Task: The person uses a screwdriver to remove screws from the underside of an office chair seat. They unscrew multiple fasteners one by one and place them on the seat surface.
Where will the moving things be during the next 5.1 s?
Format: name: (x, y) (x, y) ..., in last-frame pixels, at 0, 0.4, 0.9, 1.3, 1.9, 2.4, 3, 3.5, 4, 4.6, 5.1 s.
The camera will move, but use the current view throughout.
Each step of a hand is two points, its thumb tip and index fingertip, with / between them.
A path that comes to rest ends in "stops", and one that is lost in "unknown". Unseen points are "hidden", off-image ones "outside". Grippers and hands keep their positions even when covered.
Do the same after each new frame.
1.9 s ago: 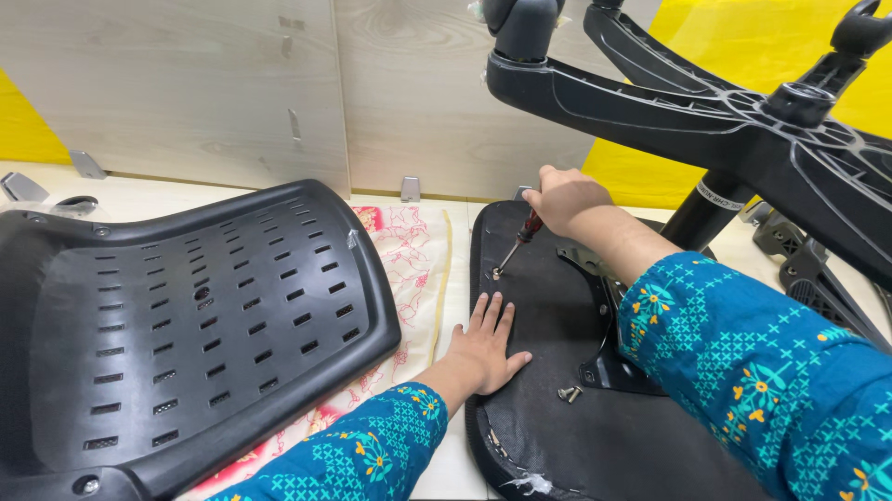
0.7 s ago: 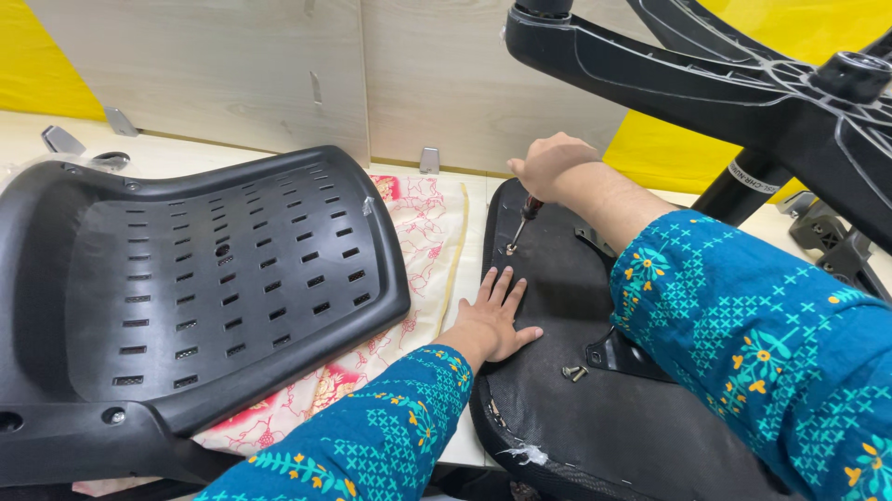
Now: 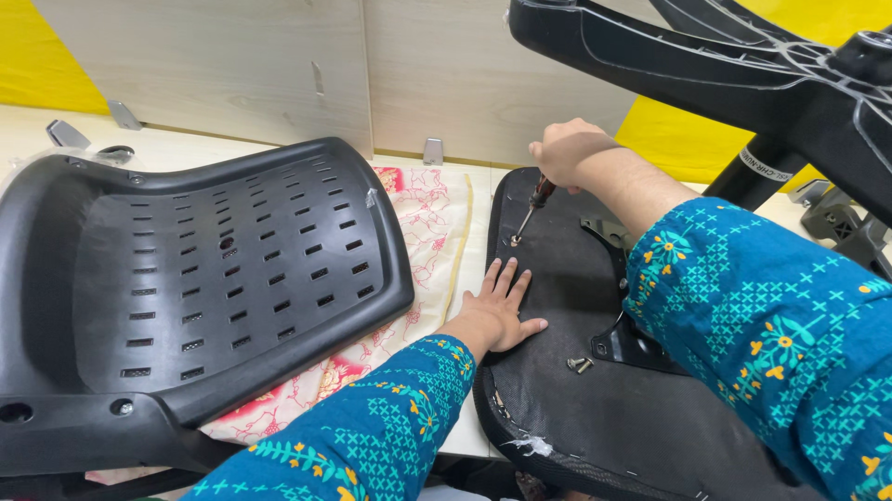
right hand: (536, 145)/(560, 177) (529, 183)/(519, 163) (535, 183)/(526, 167) (537, 162)/(559, 180) (539, 200)/(543, 169) (527, 161)/(542, 153) (535, 170)/(543, 157) (532, 166)/(552, 163) (531, 170)/(552, 163) (540, 170)/(545, 169) (546, 168)/(548, 166)

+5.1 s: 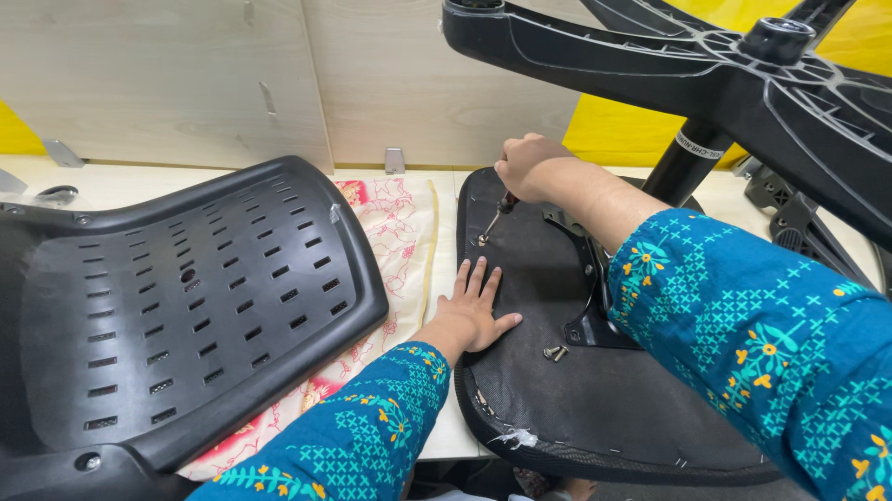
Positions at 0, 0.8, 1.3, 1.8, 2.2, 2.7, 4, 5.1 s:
right hand: (504, 167)/(506, 165) (496, 171)/(489, 165) (498, 172)/(498, 163) (489, 172)/(496, 162) (490, 177)/(496, 154) (483, 185)/(484, 166) (490, 173)/(495, 168) (498, 170)/(504, 163)

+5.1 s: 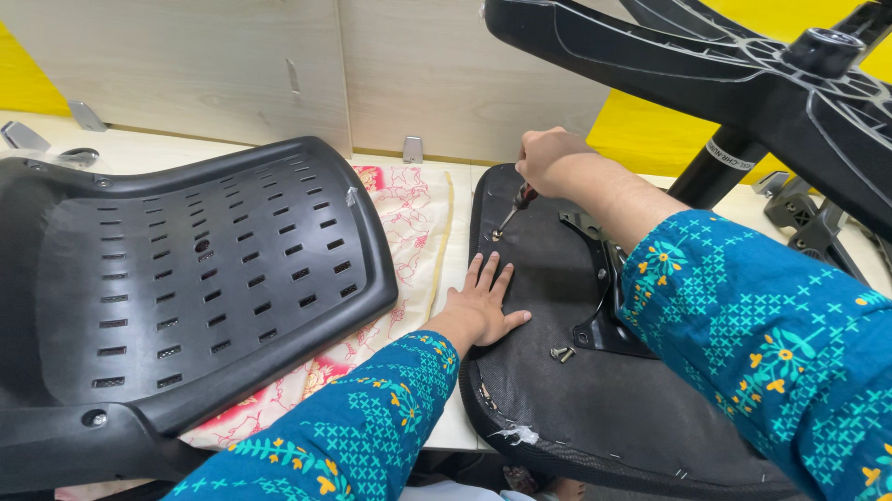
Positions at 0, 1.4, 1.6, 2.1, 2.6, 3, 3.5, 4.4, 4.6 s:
right hand: (519, 167)/(526, 161) (514, 162)/(493, 170) (521, 160)/(500, 131) (516, 151)/(530, 149) (519, 174)/(522, 148) (516, 175)/(532, 166) (518, 162)/(535, 160) (528, 169)/(527, 141) (524, 177)/(524, 145)

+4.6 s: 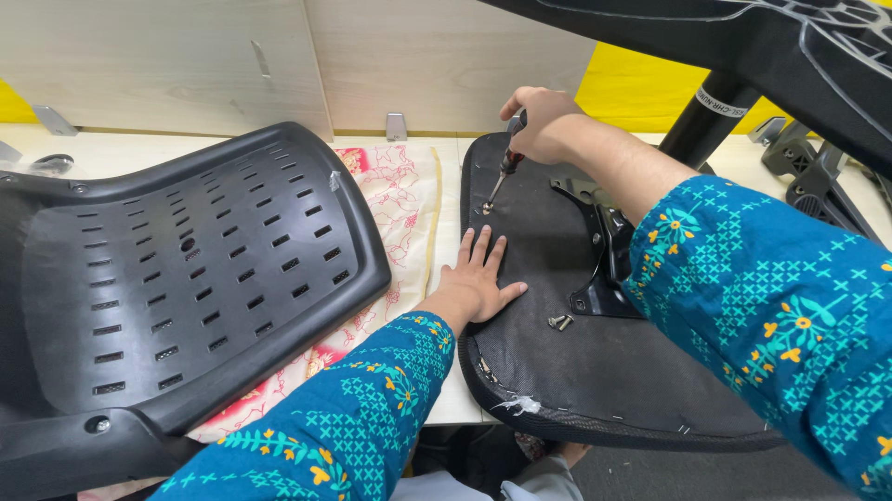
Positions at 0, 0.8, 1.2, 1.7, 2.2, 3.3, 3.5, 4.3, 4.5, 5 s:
right hand: (512, 147)/(509, 114) (502, 139)/(513, 117) (525, 152)/(514, 135) (511, 157)/(504, 150) (512, 137)/(518, 141) (506, 148)/(523, 130) (509, 158)/(504, 130) (504, 136)/(516, 103) (509, 132)/(513, 119) (504, 135)/(505, 123)

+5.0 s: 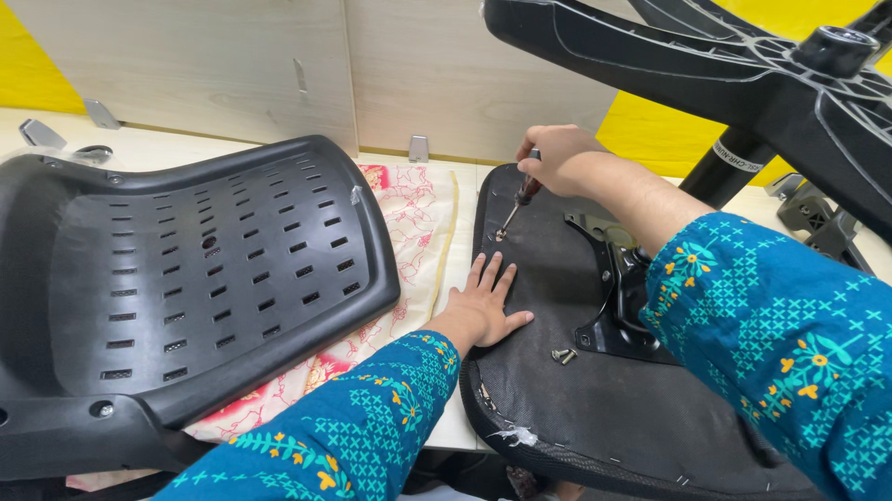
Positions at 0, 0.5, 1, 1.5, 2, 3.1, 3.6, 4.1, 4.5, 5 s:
right hand: (521, 167)/(523, 156) (525, 164)/(532, 160) (521, 161)/(534, 154) (522, 193)/(512, 171) (499, 153)/(515, 152) (523, 141)/(547, 141) (535, 157)/(535, 134) (543, 141)/(535, 143) (543, 153)/(548, 165) (537, 167)/(542, 152)

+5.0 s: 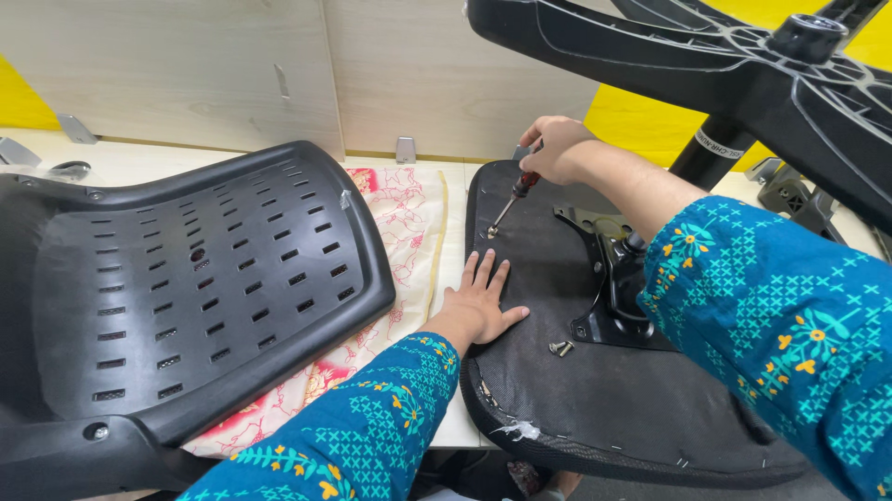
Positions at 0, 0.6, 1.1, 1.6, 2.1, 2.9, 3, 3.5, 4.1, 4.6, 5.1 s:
right hand: (525, 163)/(528, 148) (514, 166)/(531, 148) (520, 170)/(529, 142) (513, 176)/(518, 152) (525, 176)/(513, 150) (515, 161)/(518, 152) (520, 172)/(505, 149) (521, 167)/(519, 155) (517, 159)/(518, 150) (511, 156)/(527, 149) (516, 161)/(534, 149)

